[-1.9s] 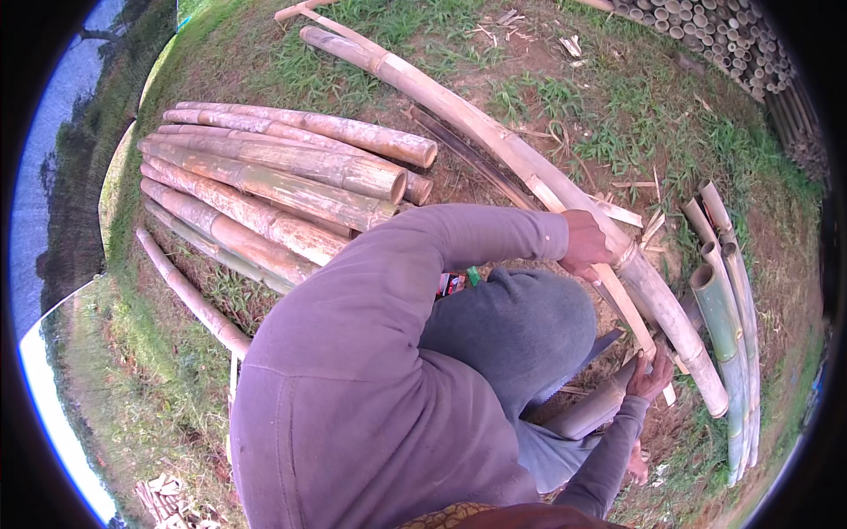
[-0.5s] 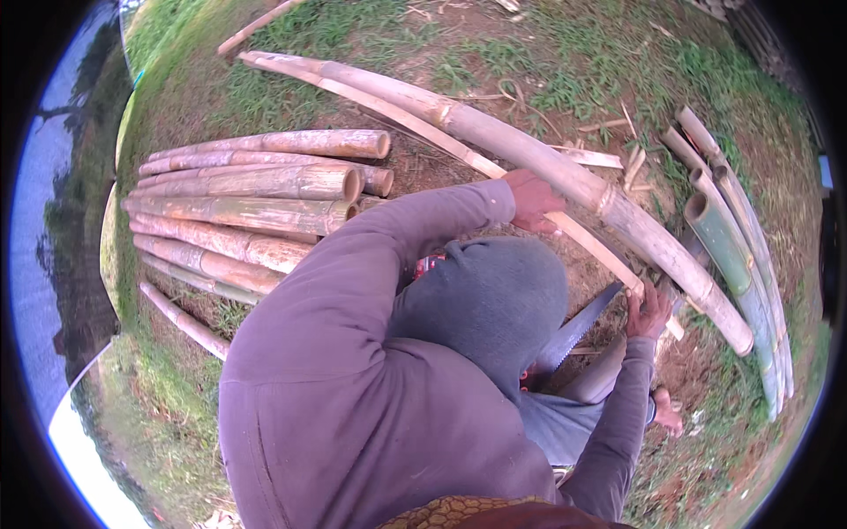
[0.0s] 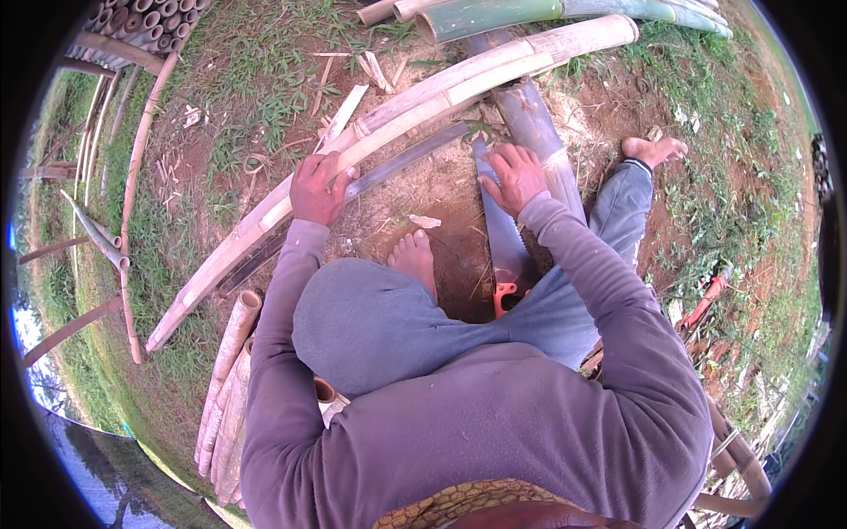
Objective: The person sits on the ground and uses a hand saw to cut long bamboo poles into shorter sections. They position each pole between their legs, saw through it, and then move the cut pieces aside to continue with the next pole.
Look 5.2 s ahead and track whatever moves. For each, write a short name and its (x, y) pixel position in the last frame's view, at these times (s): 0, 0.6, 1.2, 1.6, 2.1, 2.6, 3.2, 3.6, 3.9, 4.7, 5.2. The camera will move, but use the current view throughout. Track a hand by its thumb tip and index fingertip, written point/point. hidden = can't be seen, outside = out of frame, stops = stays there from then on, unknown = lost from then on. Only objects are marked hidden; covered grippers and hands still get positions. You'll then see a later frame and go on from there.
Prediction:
long pale bamboo pole: (364, 130) (364, 130) (326, 156) (351, 151) (329, 161) (315, 160) stops
thin split bamboo strip: (360, 149) (310, 192) (311, 230) (375, 246) (379, 251) (266, 299) (280, 266) (268, 270) (261, 273) (287, 210) (307, 188)
left hand: (349, 173)/(337, 154) (387, 157)/(377, 135) (385, 176)/(363, 141) (344, 182)/(333, 139) (286, 225)/(274, 182) (337, 281)/(309, 270) (301, 272)/(278, 263) (287, 275)/(265, 269) (282, 276)/(260, 270) (259, 252)/(248, 234) (258, 246)/(248, 230)
right hand: (485, 181)/(486, 156) (497, 260)/(503, 238) (492, 161)/(490, 138) (487, 213)/(488, 189) (472, 225)/(473, 202) (467, 200)/(459, 176) (415, 205)/(404, 182) (392, 208)/(381, 185) (380, 209)/(371, 187) (356, 175)/(347, 154) (510, 275)/(512, 269)

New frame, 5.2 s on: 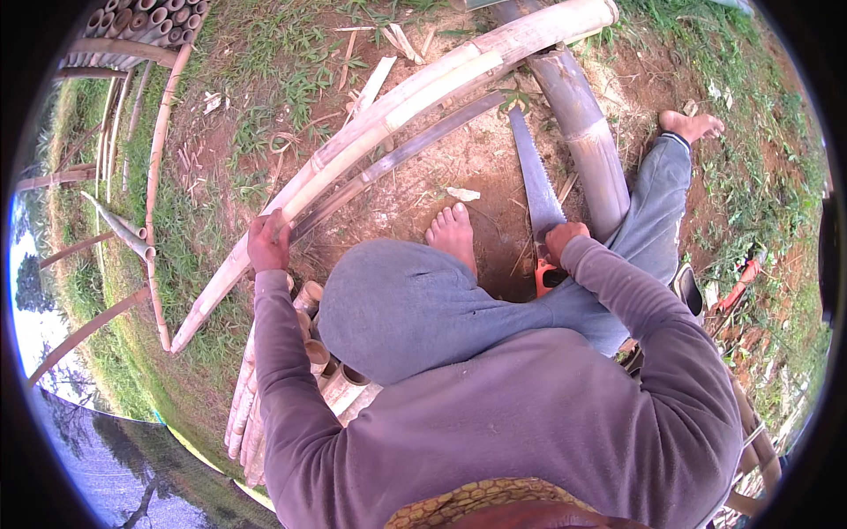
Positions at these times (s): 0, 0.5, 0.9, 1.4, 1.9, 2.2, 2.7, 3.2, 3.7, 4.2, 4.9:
hand saw with orange handle: (544, 209) (546, 217) (548, 217) (550, 217) (556, 206) (558, 200) (632, 224) (585, 161) (580, 151) (585, 159) (572, 141)
right hand: (550, 252)/(551, 245) (537, 282)/(545, 268) (537, 274)/(531, 254) (534, 282)/(526, 259) (538, 275)/(536, 251) (554, 241)/(565, 216) (668, 285)/(671, 243) (601, 226)/(611, 193) (601, 217)/(608, 184) (601, 218)/(609, 186) (590, 204)/(596, 171)

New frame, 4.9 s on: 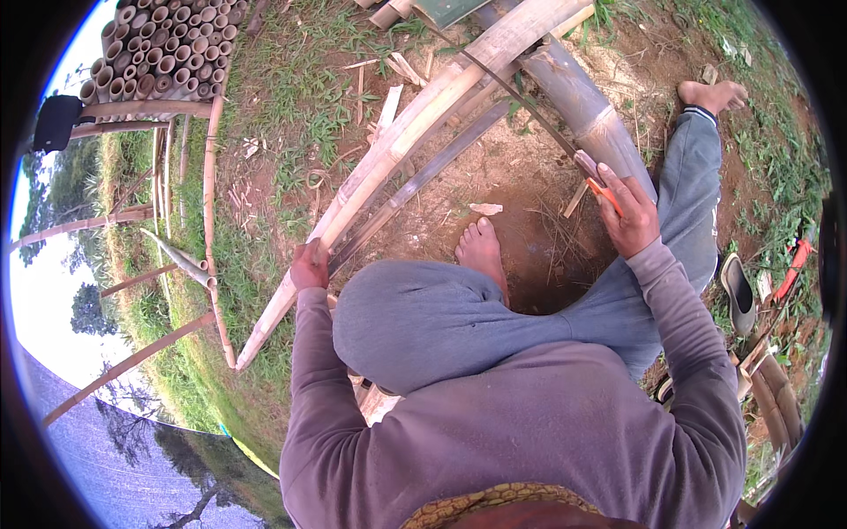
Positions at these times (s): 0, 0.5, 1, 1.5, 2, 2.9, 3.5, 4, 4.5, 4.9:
long pale bamboo pole: (384, 140) (384, 140) (384, 140) (389, 147) (410, 98) (410, 98) (375, 155) (355, 172) stops
thin split bamboo strip: (363, 190) (362, 191) (387, 242) (428, 221) stops
hand saw with orange handle: (562, 140) (579, 165) (622, 163) (615, 127) (696, 103) (681, 98) (561, 108) (526, 108) (532, 109) (565, 139)
left hand: (328, 252)/(316, 239) (326, 254)/(316, 241) (365, 264)/(351, 245) (418, 160)/(388, 122) (355, 19)/(366, 30) (420, 21)/(378, 23) (425, 146)/(407, 105) (424, 152)/(404, 120) stops
right hand: (607, 202)/(604, 166) (617, 223)/(618, 189) (652, 238)/(666, 204) (686, 243)/(706, 202) (731, 192)/(746, 173) (728, 176)/(738, 161) (617, 190)/(628, 166) (582, 169)/(592, 146) (585, 168)/(593, 144) (611, 216)/(622, 185)

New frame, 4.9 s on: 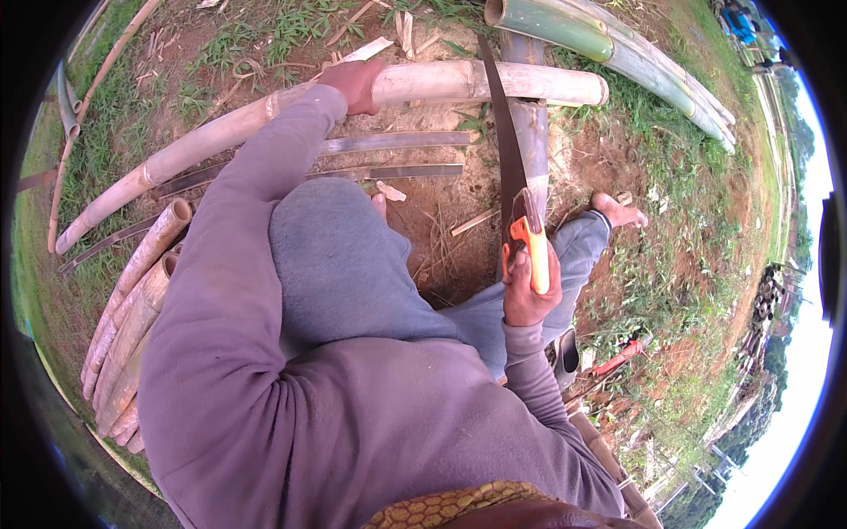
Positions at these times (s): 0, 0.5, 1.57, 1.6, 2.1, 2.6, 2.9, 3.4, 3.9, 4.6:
long pale bamboo pole: (371, 87) (365, 88) (372, 92) (368, 92) (381, 90) (347, 96) (360, 91) (362, 82) stops
hand saw with orange handle: (513, 179) (510, 150) (511, 153) (512, 170) (505, 101) (508, 96) (510, 97) (505, 63) (505, 63) (508, 112)
right hand: (517, 254)/(535, 236) (516, 220)/(531, 204) (521, 204)/(531, 190) (519, 230)/(532, 214) (510, 154)/(525, 145) (534, 129)/(536, 132) (531, 150)/(533, 156) (523, 92)/(525, 96) (521, 98)/(522, 104) (521, 169)/(526, 169)

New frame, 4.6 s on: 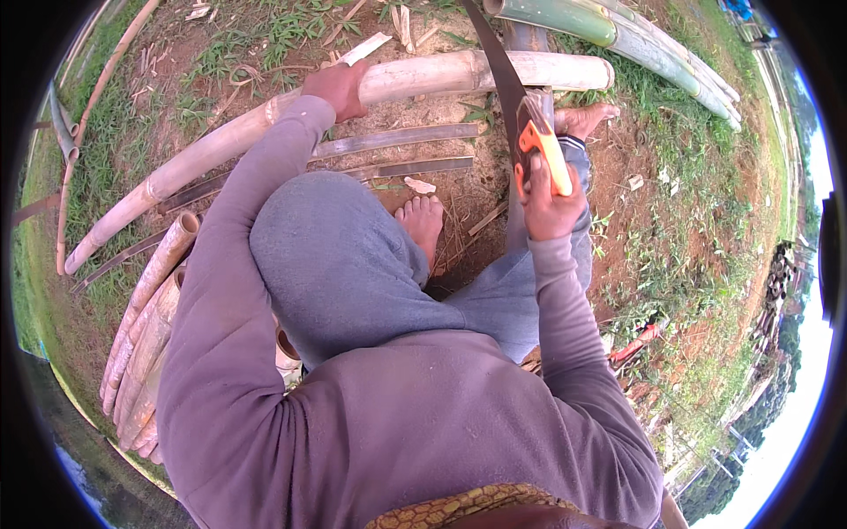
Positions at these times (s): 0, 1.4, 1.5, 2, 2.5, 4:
hand saw with orange handle: (516, 103) (515, 94) (508, 58) (514, 80) (513, 77) (524, 142)
right hand: (534, 162)/(538, 161) (528, 149)/(532, 150) (522, 98)/(527, 97) (531, 122)/(534, 127) (533, 125)/(536, 126) (545, 210)/(548, 210)

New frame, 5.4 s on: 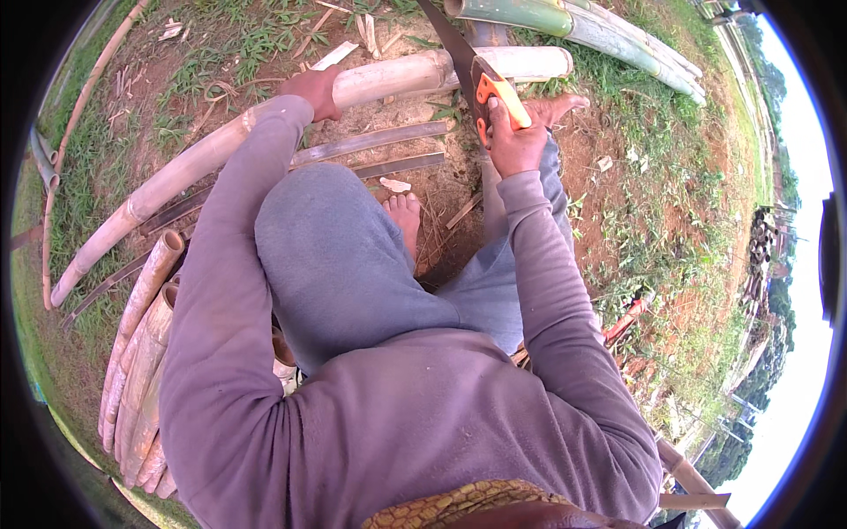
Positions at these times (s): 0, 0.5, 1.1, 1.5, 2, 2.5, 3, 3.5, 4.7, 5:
hand saw with orange handle: (470, 66) (465, 58) (482, 65) (512, 148) (508, 154) (503, 154) (485, 104) (476, 88) (502, 156) (464, 44)
right hand: (489, 102)/(496, 102) (489, 88)/(494, 90) (513, 103)/(515, 107) (551, 222)/(551, 219) (541, 222)/(542, 220) (533, 225)/(534, 225) (490, 162)/(499, 159) (485, 141)/(494, 142) (529, 224)/(532, 222) (487, 68)/(492, 74)

